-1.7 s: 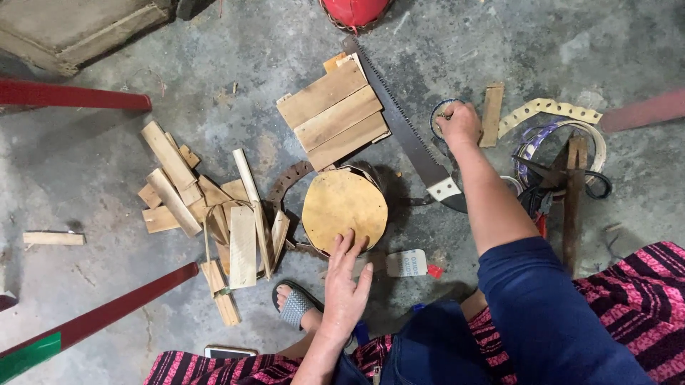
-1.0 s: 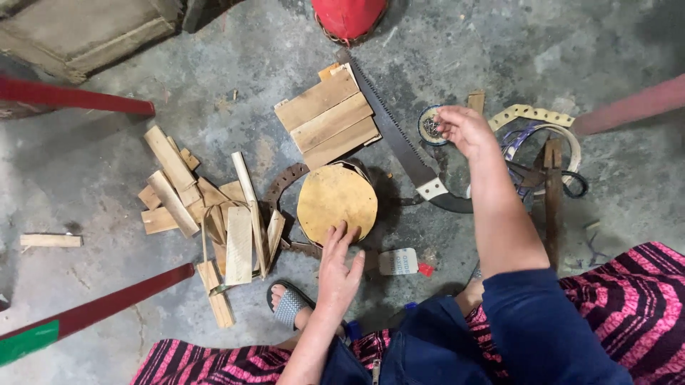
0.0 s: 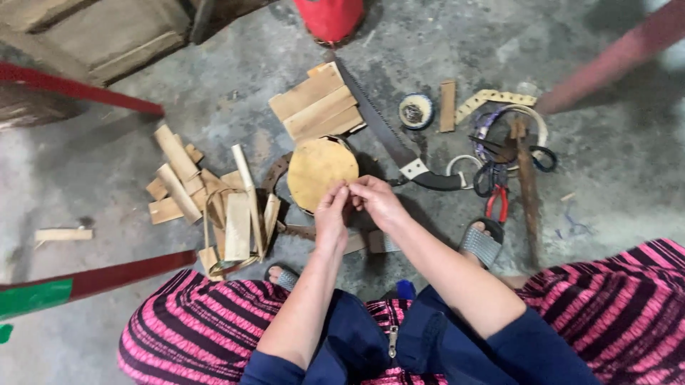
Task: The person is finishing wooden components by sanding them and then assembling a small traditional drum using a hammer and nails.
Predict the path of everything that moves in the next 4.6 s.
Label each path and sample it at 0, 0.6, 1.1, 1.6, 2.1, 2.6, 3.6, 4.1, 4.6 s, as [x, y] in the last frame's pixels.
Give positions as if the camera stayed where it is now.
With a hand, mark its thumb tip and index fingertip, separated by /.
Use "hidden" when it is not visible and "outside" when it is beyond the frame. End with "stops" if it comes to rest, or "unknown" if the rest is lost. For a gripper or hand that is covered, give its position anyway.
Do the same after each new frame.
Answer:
claw hammer with wooden handle: [527, 182] [528, 171] [535, 173] [535, 171] [477, 124] [391, 173] stops
small metal nail: [348, 185] [336, 159] [341, 156] [344, 158] [348, 155] [347, 152] stops
left hand: [343, 188]/[340, 181] [335, 164]/[336, 160] [340, 160]/[340, 158] [345, 161]/[344, 159] [349, 160]/[348, 157] [351, 157]/[350, 155] stops
right hand: [349, 185]/[353, 185] [515, 172]/[529, 162] [520, 182]/[544, 175] [525, 181]/[542, 178] [455, 136]/[467, 126] [383, 185]/[388, 151] stops

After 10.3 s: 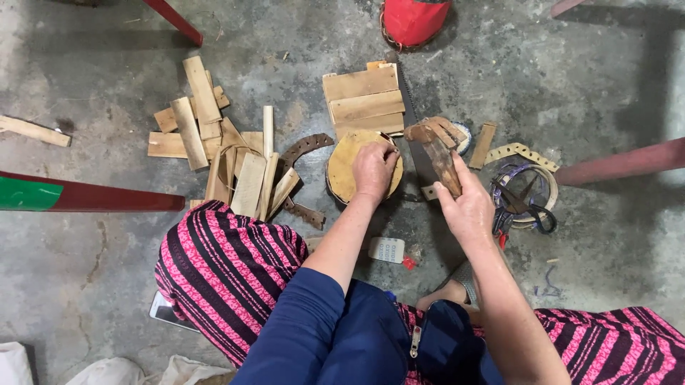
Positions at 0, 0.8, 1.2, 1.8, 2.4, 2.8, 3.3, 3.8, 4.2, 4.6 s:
claw hammer with wooden handle: [451, 180] [458, 181] [459, 181] [455, 182] [424, 177] [411, 148] [412, 157] [416, 156] [423, 156] [424, 157]
left hand: [398, 155]/[395, 154] [394, 150]/[393, 145] [396, 155]/[397, 148] [356, 125]/[355, 123] [348, 141]/[346, 139] [355, 144]/[352, 141] [356, 143]/[351, 143] [358, 143]/[355, 140] stops
right hand: [435, 188]/[453, 155] [443, 191]/[461, 160] [442, 190]/[461, 157] [440, 192]/[458, 160] [409, 186]/[424, 155] [392, 158]/[403, 121] [399, 167]/[399, 134] [401, 167]/[406, 134] [407, 168]/[414, 134] [409, 168]/[416, 136]

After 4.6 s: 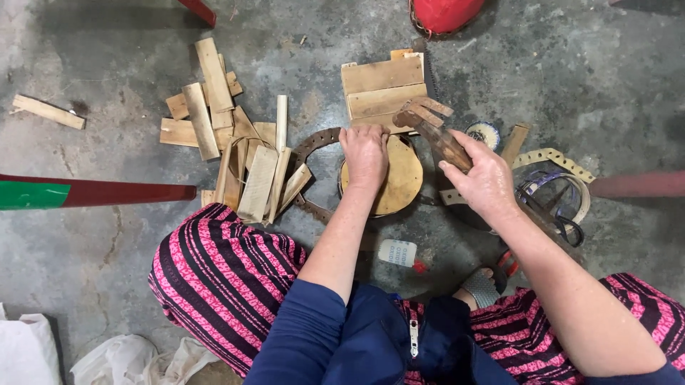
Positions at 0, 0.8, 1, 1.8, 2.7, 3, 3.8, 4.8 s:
claw hammer with wooden handle: [458, 157] [453, 163] [451, 164] [453, 164] [445, 168] stops
right hand: [441, 168]/[451, 133] [436, 173]/[444, 139] [434, 174]/[443, 140] [435, 172]/[446, 136] [431, 175]/[438, 141] stops

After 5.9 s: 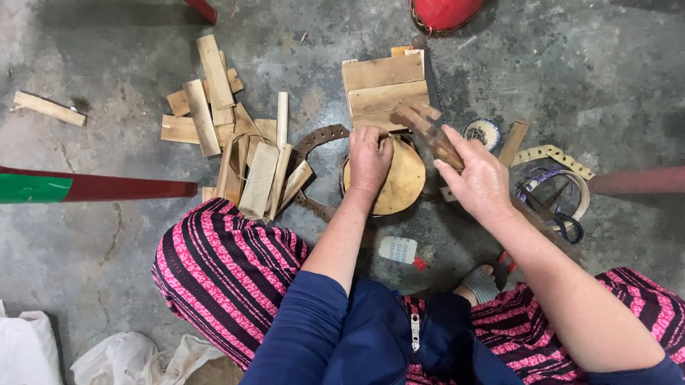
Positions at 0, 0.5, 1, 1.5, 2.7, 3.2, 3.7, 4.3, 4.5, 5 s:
claw hammer with wooden handle: [453, 158] [442, 166] [447, 162] [450, 157] [476, 170] [495, 183] [500, 198] [493, 201] stops
left hand: [388, 142]/[385, 138] [386, 140]/[383, 138] [386, 140]/[383, 138] [388, 139]/[384, 137] [393, 133]/[386, 135] [409, 149]/[407, 151] [418, 168]/[417, 166] [417, 163]/[418, 162] [422, 168]/[420, 166] [419, 160]/[417, 157]
right hand: [436, 166]/[444, 128] [431, 173]/[437, 137] [433, 171]/[439, 135] [433, 167]/[443, 129] [452, 174]/[469, 135] [470, 187]/[490, 150] [478, 199]/[494, 166] [474, 205]/[486, 173] stops

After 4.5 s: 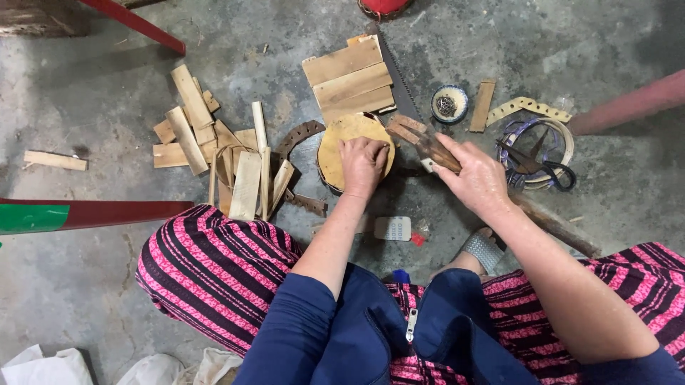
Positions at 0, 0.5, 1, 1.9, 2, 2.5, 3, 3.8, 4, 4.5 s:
claw hammer with wooden handle: [452, 163] [452, 161] [446, 161] [447, 156] [447, 156] [444, 153] [443, 154] [438, 156] stops
left hand: [388, 148]/[386, 147] [383, 141]/[381, 139] [387, 142]/[384, 139] [381, 135]/[381, 133] [378, 132]/[378, 130] [378, 132]/[377, 129] [377, 132]/[377, 130] [382, 136]/[379, 132] stops
right hand: [435, 172]/[439, 138] [436, 170]/[439, 135] [429, 171]/[432, 137] [430, 166]/[435, 131] [430, 166]/[435, 131] [427, 163]/[432, 128] [427, 163]/[432, 128] [419, 162]/[425, 127] [421, 164]/[423, 130] [420, 159]/[424, 124]

